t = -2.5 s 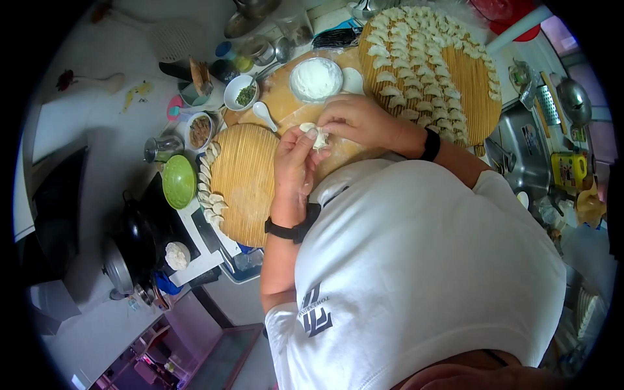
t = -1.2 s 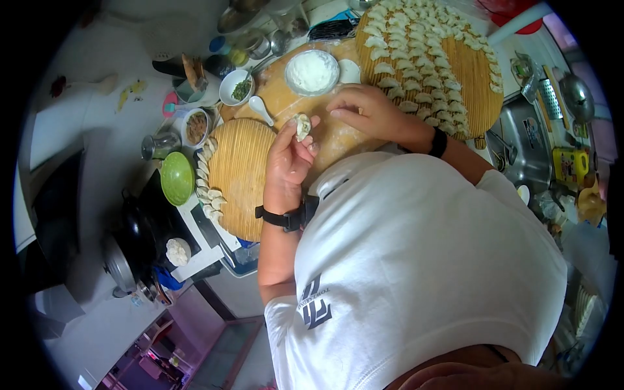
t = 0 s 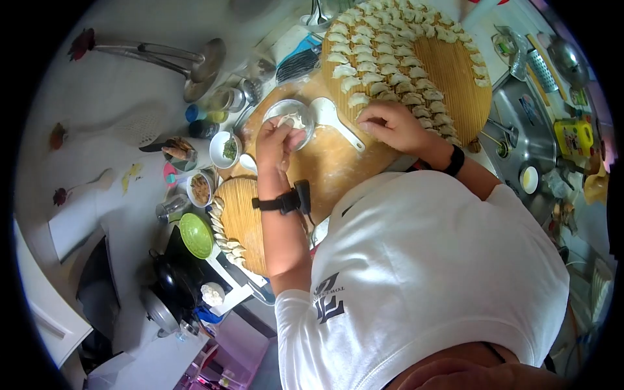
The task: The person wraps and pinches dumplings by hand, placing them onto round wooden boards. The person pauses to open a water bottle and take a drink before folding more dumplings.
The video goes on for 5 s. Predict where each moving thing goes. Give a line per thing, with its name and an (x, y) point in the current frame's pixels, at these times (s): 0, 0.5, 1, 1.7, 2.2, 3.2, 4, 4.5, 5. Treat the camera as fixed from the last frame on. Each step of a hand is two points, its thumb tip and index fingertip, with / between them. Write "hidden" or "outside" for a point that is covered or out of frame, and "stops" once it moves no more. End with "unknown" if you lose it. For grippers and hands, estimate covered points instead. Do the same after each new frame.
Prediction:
white dumpling: (291, 121) (267, 217) (253, 273) (251, 285) (262, 278) (272, 275) (276, 276) (290, 281) (296, 272)
left hand: (286, 124)/(285, 120) (280, 186)/(279, 170) (273, 217)/(269, 204) (270, 221)/(267, 208) (277, 215)/(274, 203) (282, 217)/(282, 205) (284, 216)/(285, 207) (295, 217)/(298, 210) (298, 216)/(303, 202)
right hand: (364, 127)/(365, 123) (302, 172)/(294, 166) (290, 214)/(281, 208) (286, 217)/(274, 214) (294, 214)/(289, 211) (294, 209)/(284, 206) (300, 207)/(292, 202) (309, 216)/(307, 212) (310, 201)/(303, 192)

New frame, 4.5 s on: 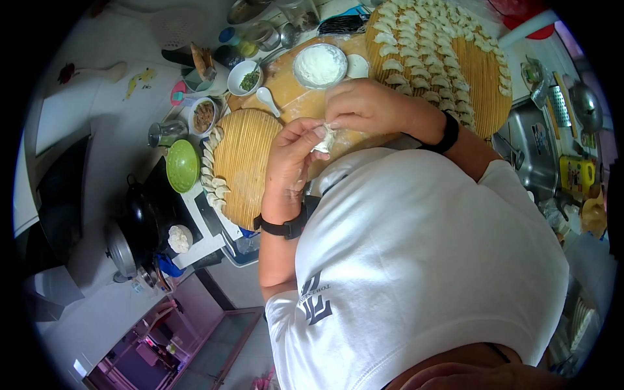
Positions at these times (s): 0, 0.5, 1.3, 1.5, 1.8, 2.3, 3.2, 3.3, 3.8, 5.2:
white dumpling: (325, 139) (327, 135) (471, 59) (471, 45) (458, 41) (459, 44) (460, 49) stops
clear water bottle with blue label: hidden hidden hidden hidden hidden (170, 325) (170, 325) (170, 325) (170, 325) (183, 276)
left hand: (317, 128)/(322, 123) (322, 127)/(328, 117) (378, 113)/(384, 105) (361, 115)/(368, 108) (323, 147)/(329, 139) (293, 180)/(297, 172) (239, 230)/(241, 230) (234, 230)/(236, 230) (225, 273)/(226, 273) (215, 245)/(196, 253)
right hand: (336, 125)/(335, 121) (340, 113)/(333, 106) (468, 62)/(468, 64) (468, 47)/(470, 48) (459, 44)/(462, 41) (457, 39)/(458, 34) (302, 157)/(300, 154) (276, 172)/(274, 169) (245, 205)/(242, 203) (211, 234)/(207, 226)

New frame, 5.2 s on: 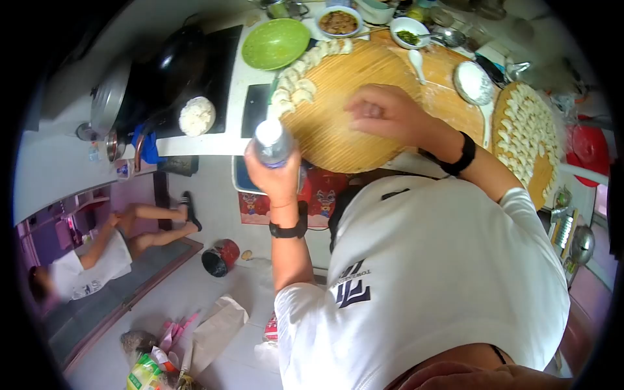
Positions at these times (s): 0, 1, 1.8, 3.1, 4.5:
clear water bottle with blue label: (273, 146) (551, 200) (592, 304) hidden hidden
white bottle cap: (269, 132) (517, 162) (531, 144) (531, 131) (537, 135)
left hand: (293, 142)/(256, 137) (468, 177)/(470, 141) (581, 259)/(607, 246) unknown
right hand: (355, 124)/(353, 112) (518, 173)/(512, 162) (529, 154)/(530, 137) (529, 140)/(531, 124) (534, 144)/(537, 126)

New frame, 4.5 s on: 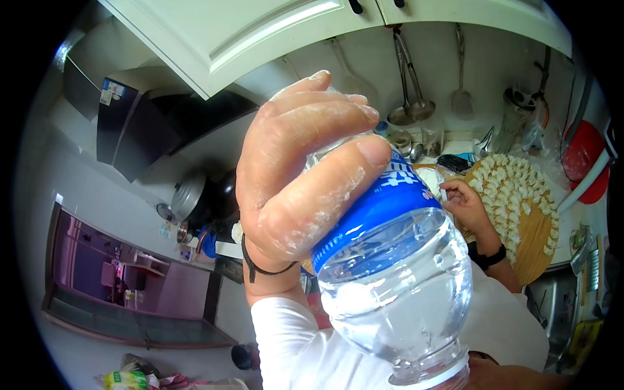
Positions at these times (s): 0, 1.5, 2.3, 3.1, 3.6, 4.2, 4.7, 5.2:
clear water bottle with blue label: (382, 244) (386, 256) (382, 264) (349, 267) (339, 243) (311, 263) (294, 258) (254, 223)
white bottle cap: (444, 195) (444, 195) (443, 195) (427, 187) (328, 211) (290, 245) (273, 240) (245, 213)
left hand: (395, 189)/(389, 144) (392, 193)/(408, 165) (393, 201)/(395, 166) (356, 220)/(338, 191) (354, 259)/(338, 227) (321, 278)/(313, 254) (302, 271)/(293, 252) (267, 224)/(252, 220)
right hand: (444, 204)/(441, 187) (444, 204)/(441, 187) (443, 204)/(441, 188) (436, 198)/(429, 176) (353, 217)/(336, 203) (310, 254)/(301, 239) (286, 249)/(289, 237) (309, 232)/(314, 223)

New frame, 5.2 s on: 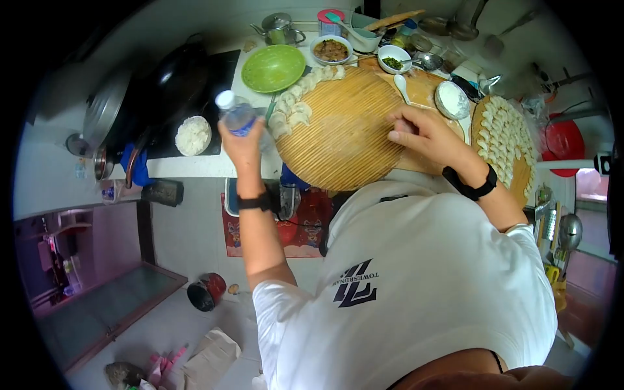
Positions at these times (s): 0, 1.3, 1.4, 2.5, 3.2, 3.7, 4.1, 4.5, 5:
clear water bottle with blue label: (239, 117) (224, 109) stops
white bottle cap: (225, 99) (204, 93) stops
white dumpling: (282, 131) (279, 118) (278, 117) (443, 158) (458, 104) (464, 103) (490, 127) (476, 129) (475, 124)
left hand: (264, 117)/(231, 113) (299, 121)/(296, 119) (299, 120)/(296, 118) (443, 159)/(444, 150) (462, 105)/(458, 101) (469, 107)/(466, 104) (494, 130)/(489, 123) (479, 135)/(474, 128) (479, 126)/(475, 119)
right hand: (392, 136)/(392, 122) (421, 146)/(421, 141) (426, 147)/(425, 143) (487, 171)/(485, 168) (505, 170)/(503, 168) (510, 161)/(509, 158) (504, 143)/(505, 139) (492, 143)/(493, 138) (492, 142)/(492, 136)

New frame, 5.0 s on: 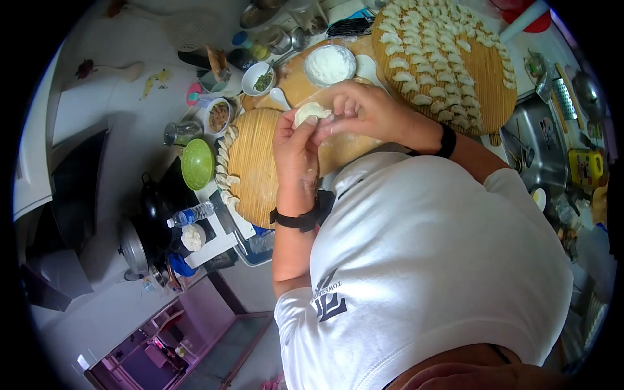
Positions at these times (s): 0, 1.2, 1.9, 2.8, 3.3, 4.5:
white dumpling: (312, 112) (311, 101) (315, 104) (323, 108) (331, 115) (343, 124)
left hand: (310, 116)/(304, 109) (305, 105)/(304, 97) (311, 106)/(313, 99) (314, 107)/(316, 100) (320, 109)/(324, 101) (336, 115)/(339, 111)
right hand: (336, 119)/(335, 108) (332, 96)/(324, 88) (338, 103)/(332, 96) (341, 103)/(336, 97) (343, 102)/(339, 97) (351, 110)/(352, 107)

